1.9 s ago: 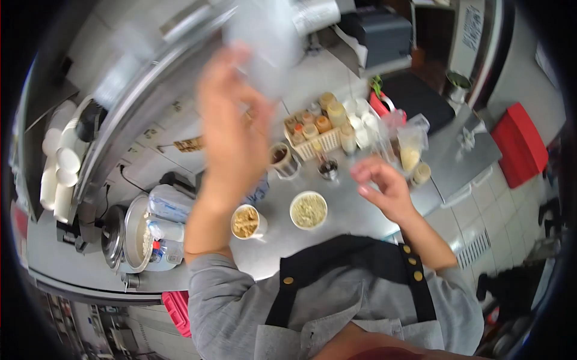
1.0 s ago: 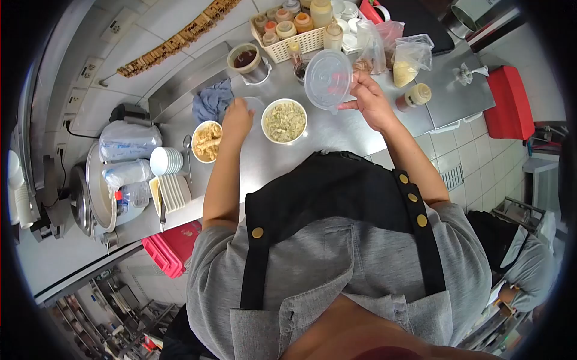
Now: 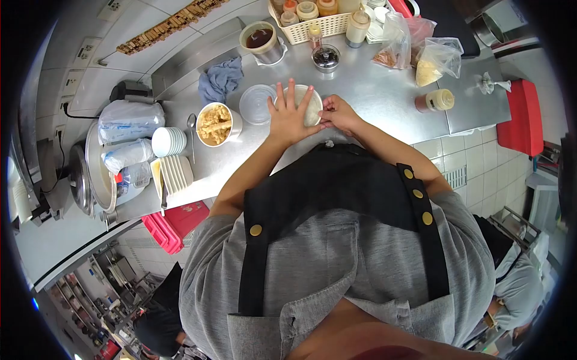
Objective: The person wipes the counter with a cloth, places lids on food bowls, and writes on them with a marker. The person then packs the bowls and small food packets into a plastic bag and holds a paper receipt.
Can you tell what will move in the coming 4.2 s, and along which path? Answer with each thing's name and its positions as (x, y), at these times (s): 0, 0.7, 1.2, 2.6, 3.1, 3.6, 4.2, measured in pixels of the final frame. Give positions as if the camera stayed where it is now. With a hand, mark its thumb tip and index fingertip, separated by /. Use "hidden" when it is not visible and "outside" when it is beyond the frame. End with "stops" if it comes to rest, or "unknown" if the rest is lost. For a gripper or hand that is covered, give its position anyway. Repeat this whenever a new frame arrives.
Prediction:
wide paper bowl of pale food: (308, 108) (328, 107) (358, 97) stops
large clear plastic lid: (305, 104) (330, 104) (357, 95) stops
small clear plastic lid: (257, 104) (254, 102) (272, 105) (218, 120) (224, 116) stops
left hand: (321, 130)/(313, 88) (278, 107)/(268, 100) (303, 127)/(289, 107) (207, 110)/(206, 105) (211, 106)/(215, 104) (212, 107)/(213, 106) (208, 104)/(217, 100)
right hand: (318, 113)/(321, 105) (350, 115)/(356, 106) (293, 102)/(289, 86) (228, 103)/(230, 101) (225, 97)/(228, 98) (222, 99)/(225, 99) (221, 97)/(223, 98)

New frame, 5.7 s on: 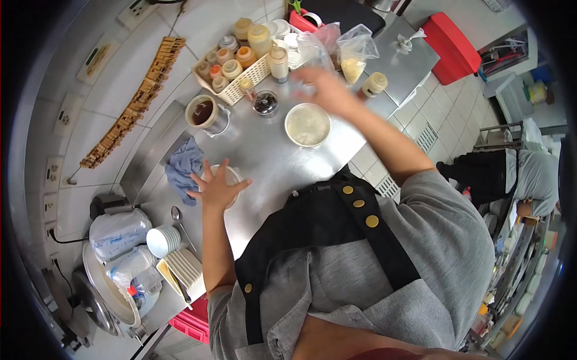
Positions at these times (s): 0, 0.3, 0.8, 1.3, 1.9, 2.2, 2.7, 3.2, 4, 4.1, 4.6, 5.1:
clear bag of yellow food: (355, 57) (355, 57) (346, 72) (359, 50) (323, 99) (330, 90) (326, 94) stops
clear bag of brown food: (313, 56) (313, 56) (324, 69) (316, 58) (297, 89) (307, 73) (297, 83) stops
squeeze bottle of brown sauce: (373, 86) (373, 86) (373, 86) (374, 85) (356, 40) (327, 47) stops
strip of clear tape: hidden hidden hidden hidden hidden hidden hidden hidden (364, 52) (361, 56) (328, 108) (321, 134)
left hand: (247, 189)/(224, 160) (321, 93)/(294, 45) (327, 68)/(325, 59) (361, 43)/(359, 28) (308, 89)/(309, 92) (330, 74)/(331, 66) (354, 20)/(335, 19) (329, 26)/(331, 30) (388, 62)/(388, 68) (388, 68)/(385, 76) (304, 134)/(302, 136) (306, 156)/(305, 162)
right hand: (295, 97)/(295, 79) (376, 58)/(378, 27) (333, 73)/(325, 62) (387, 89)/(368, 68) (357, 48)/(355, 32) (332, 60)/(326, 41) (333, 35)/(333, 23) (337, 22)/(337, 31) (339, 38)/(340, 33) (338, 41)/(340, 34) (347, 81)/(343, 87) (347, 101)/(346, 108)

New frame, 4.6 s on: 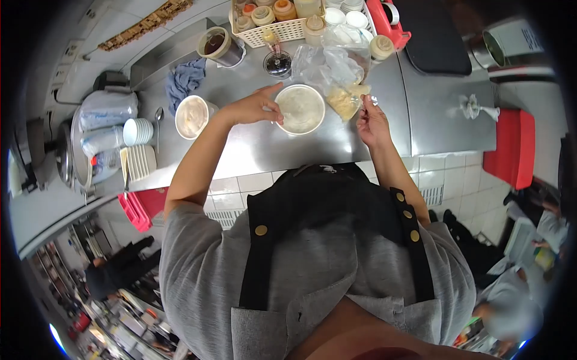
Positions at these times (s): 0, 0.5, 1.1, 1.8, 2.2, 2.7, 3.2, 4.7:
wide paper bowl of pale food: (299, 110) (299, 110) (313, 133) (302, 128) (295, 114) stops
large clear plastic lid: (299, 109) (299, 109) (312, 134) (301, 127) (294, 114) stops
strip of clear tape: (325, 108) (300, 128) (310, 132) (303, 126) (294, 114) hidden hidden hidden
left hand: (279, 119)/(279, 118) (267, 139)/(265, 144) (286, 140)/(284, 136) (270, 131)/(276, 112) (262, 100)/(268, 93) (283, 102)/(281, 98) (260, 78)/(275, 73) (440, 94)/(452, 110)
right hand: (369, 96)/(362, 98) (353, 115)/(349, 120) (332, 127)/(334, 126) (330, 131)/(322, 120) (320, 116)/(324, 104) (307, 104)/(311, 98) (357, 114)/(355, 108) (408, 35)/(406, 46)

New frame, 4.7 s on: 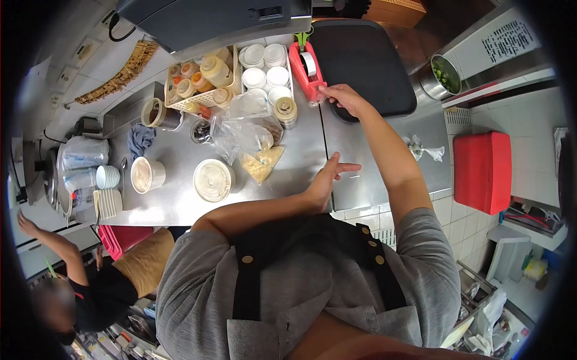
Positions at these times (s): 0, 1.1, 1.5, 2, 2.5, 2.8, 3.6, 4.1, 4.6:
paper cup bowl of fried food: (147, 175) (147, 175) (147, 174) (168, 178) (154, 180) (161, 178) stops
small clear plastic lid: (142, 175) (142, 175) (148, 172) (167, 177) (155, 179) (163, 177) (161, 183) stops
strip of clear tape: (328, 126) (133, 179) (149, 173) (167, 177) hidden hidden hidden hidden hidden
left hand: (336, 154)/(359, 167) (127, 204)/(121, 198) (142, 191)/(140, 185) (144, 193)/(142, 187) (144, 178)/(142, 178) (144, 180)/(148, 176) (175, 180)/(150, 158) unknown
right hand: (320, 87)/(321, 98) (138, 148)/(143, 146) (153, 156)/(154, 159) (174, 156)/(175, 155) (151, 175)/(161, 166) (166, 169)/(172, 166) (231, 138)/(235, 120) (309, 152)/(325, 137) (382, 196)/(396, 190)

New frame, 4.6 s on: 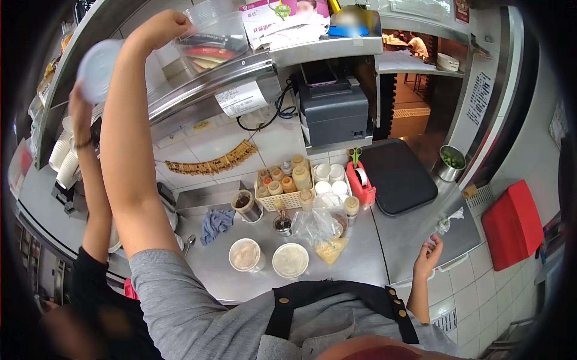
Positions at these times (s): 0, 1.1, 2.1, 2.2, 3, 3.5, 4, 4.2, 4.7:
black marker: hidden (236, 197) (208, 249) (211, 248) (198, 251) (197, 250) (216, 253) (221, 255) (222, 254)
black marker cap: hidden (253, 211) (266, 244) (263, 245) (262, 242) (263, 238) (264, 243) stops
left hand: (193, 30)/(184, 36) (228, 199)/(228, 186) (209, 239)/(210, 245) (217, 239)/(216, 245) (196, 244)/(199, 245) (193, 242)/(198, 245) (222, 246)/(219, 252) (227, 250)/(223, 255) (227, 249)/(225, 254)
right hand: (425, 244)/(433, 236) (260, 217)/(253, 220) (256, 256)/(265, 250) (256, 257)/(263, 246) (256, 252)/(263, 246) (257, 251)/(261, 243) (258, 256)/(261, 248) stops

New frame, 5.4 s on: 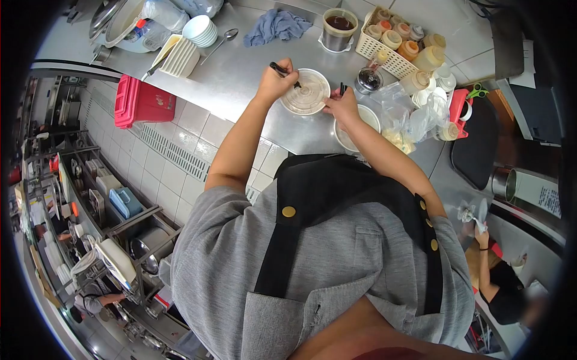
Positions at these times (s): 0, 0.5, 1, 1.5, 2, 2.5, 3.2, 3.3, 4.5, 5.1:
black marker: (285, 74) (289, 76) (288, 76) (300, 77) (353, 103) (351, 111) (351, 107) (349, 111) (361, 118) (368, 122)
black marker cap: (343, 89) (342, 88) (342, 88) (389, 113) (388, 134) (390, 142) (394, 147) stops
left hand: (296, 73)/(288, 76) (300, 75)/(290, 79) (302, 76)/(291, 80) (314, 73)/(311, 70) (367, 107)/(356, 111) (364, 109)/(362, 109) (363, 109)/(354, 110) (358, 112)/(352, 112) (371, 121)/(361, 120) (377, 126)/(368, 123)
right hand: (322, 98)/(334, 92) (323, 99)/(334, 92) (323, 99)/(335, 92) (374, 121)/(388, 114) (374, 142)/(387, 136) (376, 146)/(386, 142) stops

